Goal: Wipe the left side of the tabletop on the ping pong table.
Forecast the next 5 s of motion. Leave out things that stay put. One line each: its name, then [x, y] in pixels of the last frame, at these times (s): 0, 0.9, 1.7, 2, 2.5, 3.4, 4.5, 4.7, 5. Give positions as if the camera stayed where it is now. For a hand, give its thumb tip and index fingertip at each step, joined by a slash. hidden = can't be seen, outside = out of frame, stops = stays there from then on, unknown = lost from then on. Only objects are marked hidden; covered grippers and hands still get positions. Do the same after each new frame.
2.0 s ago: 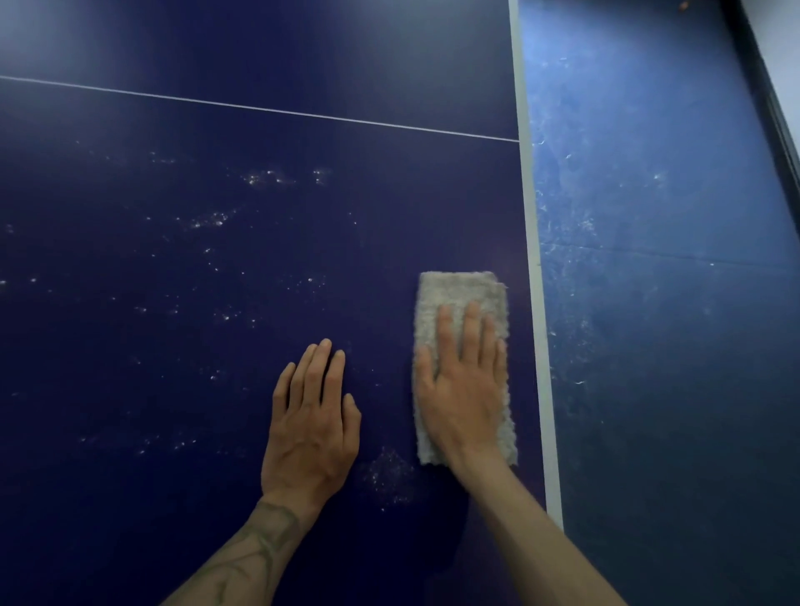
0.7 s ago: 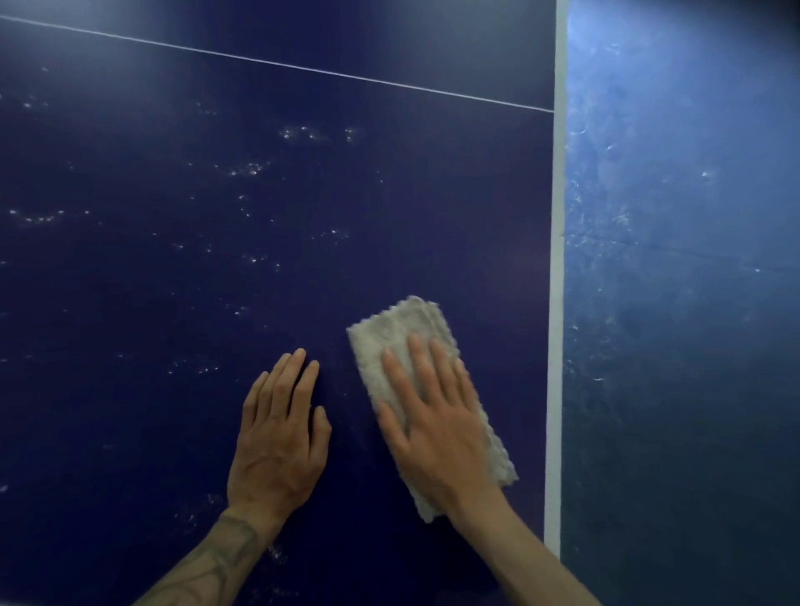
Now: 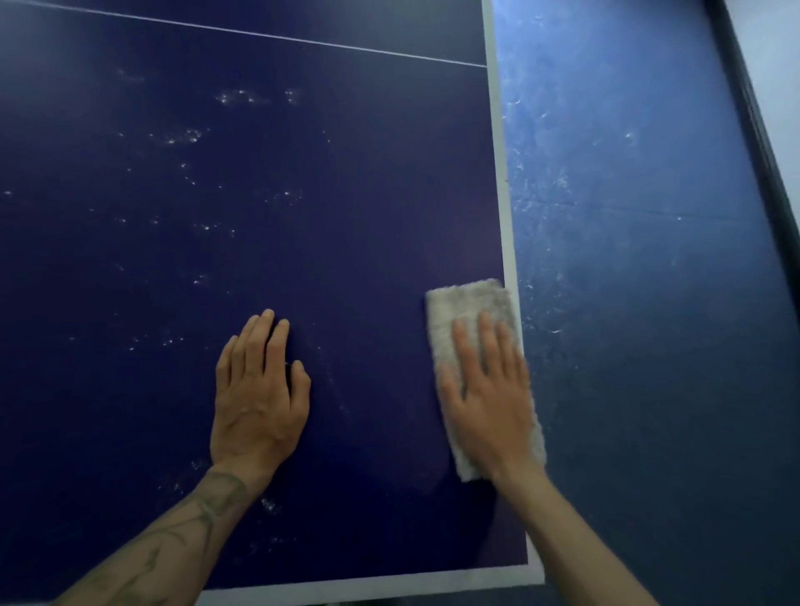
folded grey cloth: [482, 377] [363, 435] [488, 496] [382, 469] [422, 462] [303, 505] [287, 475] [219, 436] [280, 451]
left hand: [291, 364]/[275, 326] [268, 398]/[260, 355] [274, 453]/[267, 404] [275, 452]/[267, 404] [275, 453]/[268, 404] [90, 452]/[92, 401] [85, 450]/[95, 401] stops
right hand: [449, 366]/[463, 320] [321, 433]/[336, 377] [452, 478]/[479, 425] [341, 464]/[365, 407] [384, 441]/[418, 392] [268, 481]/[307, 431] [254, 453]/[291, 403] [182, 415]/[222, 366] [243, 433]/[274, 381]

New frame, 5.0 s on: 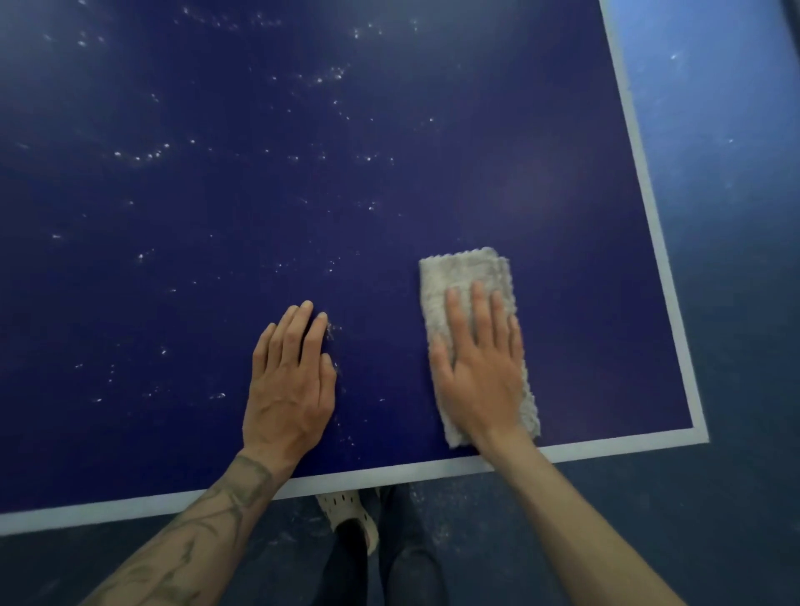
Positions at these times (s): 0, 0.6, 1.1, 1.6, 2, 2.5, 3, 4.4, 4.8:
folded grey cloth: [478, 346] [493, 296] [468, 255] [474, 242] [390, 218] [390, 171] [444, 102] [381, 76] [316, 81]
left hand: [318, 355]/[312, 317] [312, 332]/[304, 300] [310, 248]/[296, 216] [316, 215]/[298, 184] [317, 217]/[300, 183] [316, 217]/[300, 185] [310, 192]/[296, 161] stops
right hand: [441, 335]/[460, 288] [460, 282]/[483, 239] [432, 248]/[445, 204] [438, 238]/[444, 194] [352, 220]/[356, 174] [353, 168]/[361, 123] [410, 86]/[433, 49] [344, 77]/[344, 37] [276, 83]/[272, 42]

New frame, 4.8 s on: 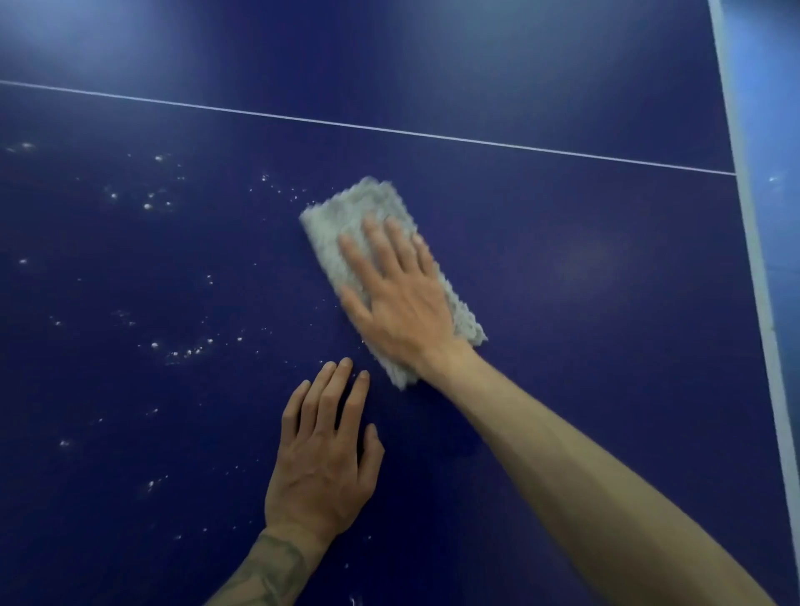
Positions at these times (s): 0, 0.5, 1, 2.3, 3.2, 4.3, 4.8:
folded grey cloth: [391, 280] [399, 268] [370, 309] [365, 480] [352, 481] [386, 542] [405, 581]
left hand: [365, 425]/[353, 373] [363, 425]/[353, 374] [247, 436]/[235, 390] [240, 433]/[230, 391] [193, 548]/[190, 494] [186, 554]/[185, 498] [187, 560]/[185, 502]
right hand: [346, 283]/[349, 232] [355, 259]/[372, 211] [327, 294]/[349, 244] [324, 470]/[338, 410] [309, 454]/[346, 402] [340, 515]/[377, 459] [356, 555]/[394, 493]

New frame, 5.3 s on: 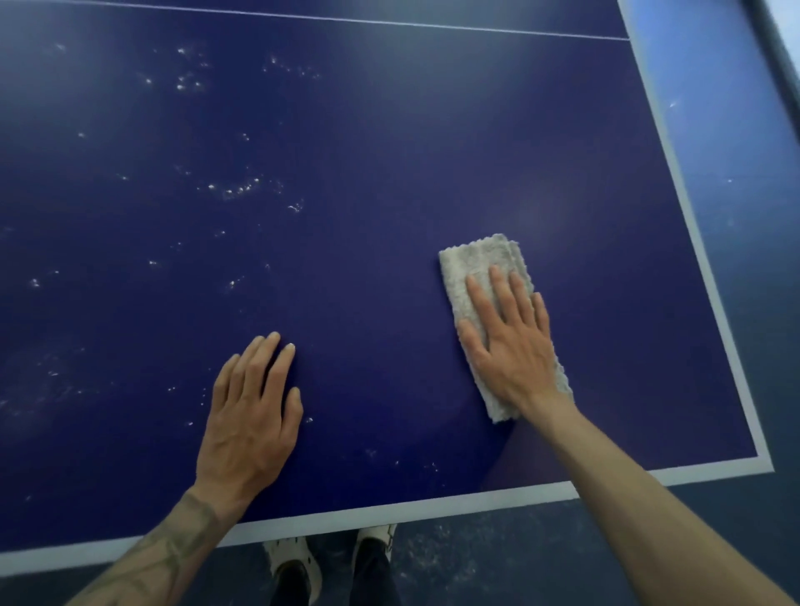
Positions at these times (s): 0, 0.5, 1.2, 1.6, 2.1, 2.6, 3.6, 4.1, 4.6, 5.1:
folded grey cloth: [504, 326] [488, 366] [474, 429] [406, 425] [280, 412] [247, 408] [217, 332] [226, 253] [275, 209] [295, 174]
left hand: [290, 390]/[280, 348] [289, 389]/[280, 347] [287, 389]/[281, 347] [269, 392]/[269, 350] [157, 399]/[149, 356] [154, 400]/[150, 357] [133, 299]/[129, 264] [129, 247]/[121, 209] [131, 250]/[123, 212] [129, 203]/[119, 174]
right hand: [466, 321]/[473, 277] [454, 361]/[459, 314] [438, 414]/[464, 366] [371, 414]/[392, 364] [241, 401]/[266, 347] [206, 398]/[228, 346] [177, 331]/[186, 278] [188, 246]/[209, 198] [240, 192]/[268, 156] [261, 161]/[284, 124]

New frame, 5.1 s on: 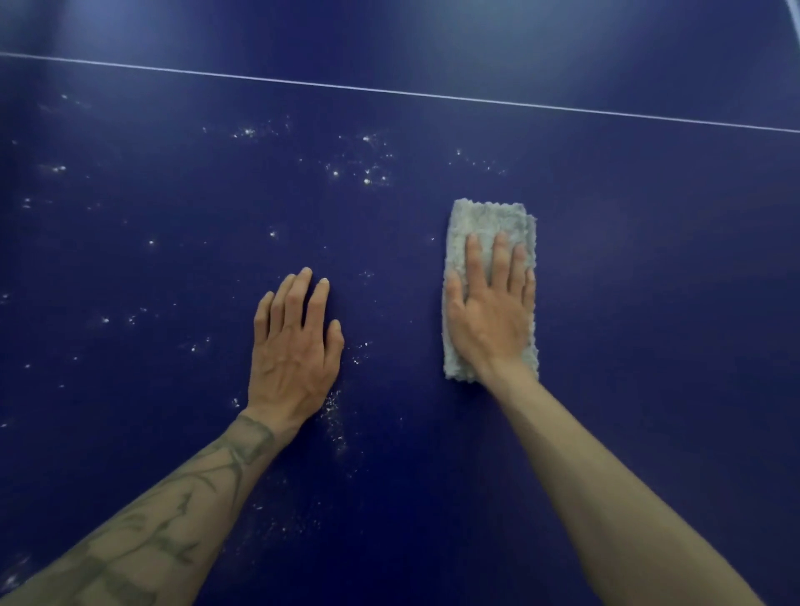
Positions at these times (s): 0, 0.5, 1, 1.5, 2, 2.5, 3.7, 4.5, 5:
folded grey cloth: [490, 290] [499, 249] [492, 233] [476, 226] [454, 231] [420, 209] [407, 170] [355, 242] [347, 278]
left hand: [329, 320]/[315, 283] [329, 318]/[313, 277] [329, 319]/[314, 278] [328, 319]/[314, 279] [328, 321]/[314, 280] [327, 322]/[315, 281] [330, 323]/[317, 282] [302, 326]/[287, 283] [266, 402]/[250, 360]
right hand: [457, 274]/[480, 234] [467, 234]/[488, 195] [459, 223]/[473, 182] [441, 218]/[453, 178] [416, 229]/[422, 186] [382, 209]/[385, 167] [369, 166]/[377, 126] [315, 242]/[321, 196] [305, 276]/[316, 226]

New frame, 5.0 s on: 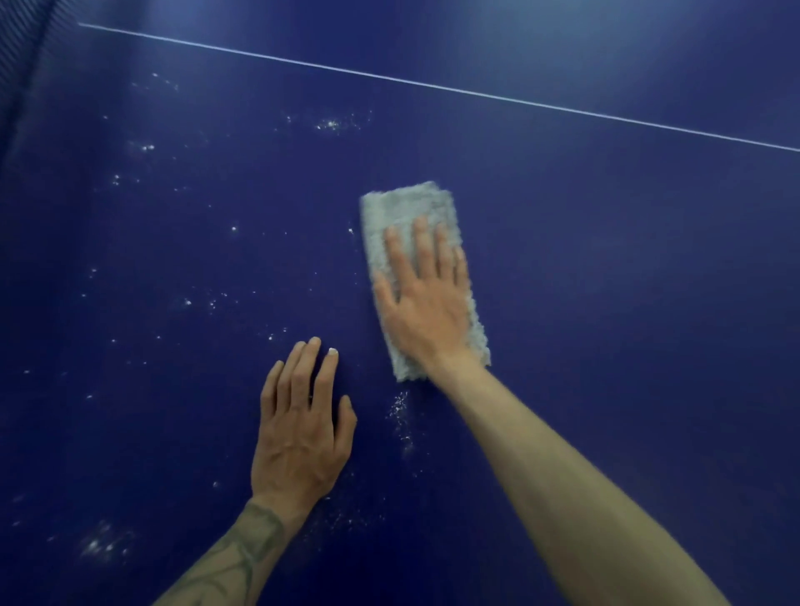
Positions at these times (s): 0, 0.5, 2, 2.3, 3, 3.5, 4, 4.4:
folded grey cloth: [422, 280] [448, 294] [506, 443] [448, 440] [481, 512] [403, 529] [376, 522] [426, 553]
left hand: [337, 396]/[322, 353] [337, 397]/[322, 353] [337, 398]/[322, 354] [337, 396]/[323, 355] [301, 488]/[291, 438] [295, 515]/[286, 460] [285, 515]/[278, 462] [231, 549]/[229, 490]
right hand: [382, 275]/[396, 226] [407, 284]/[427, 238] [467, 429]/[481, 380] [409, 428]/[430, 377] [442, 504]/[451, 447] [360, 524]/[370, 466] [333, 513]/[354, 456] [384, 524]/[424, 474]

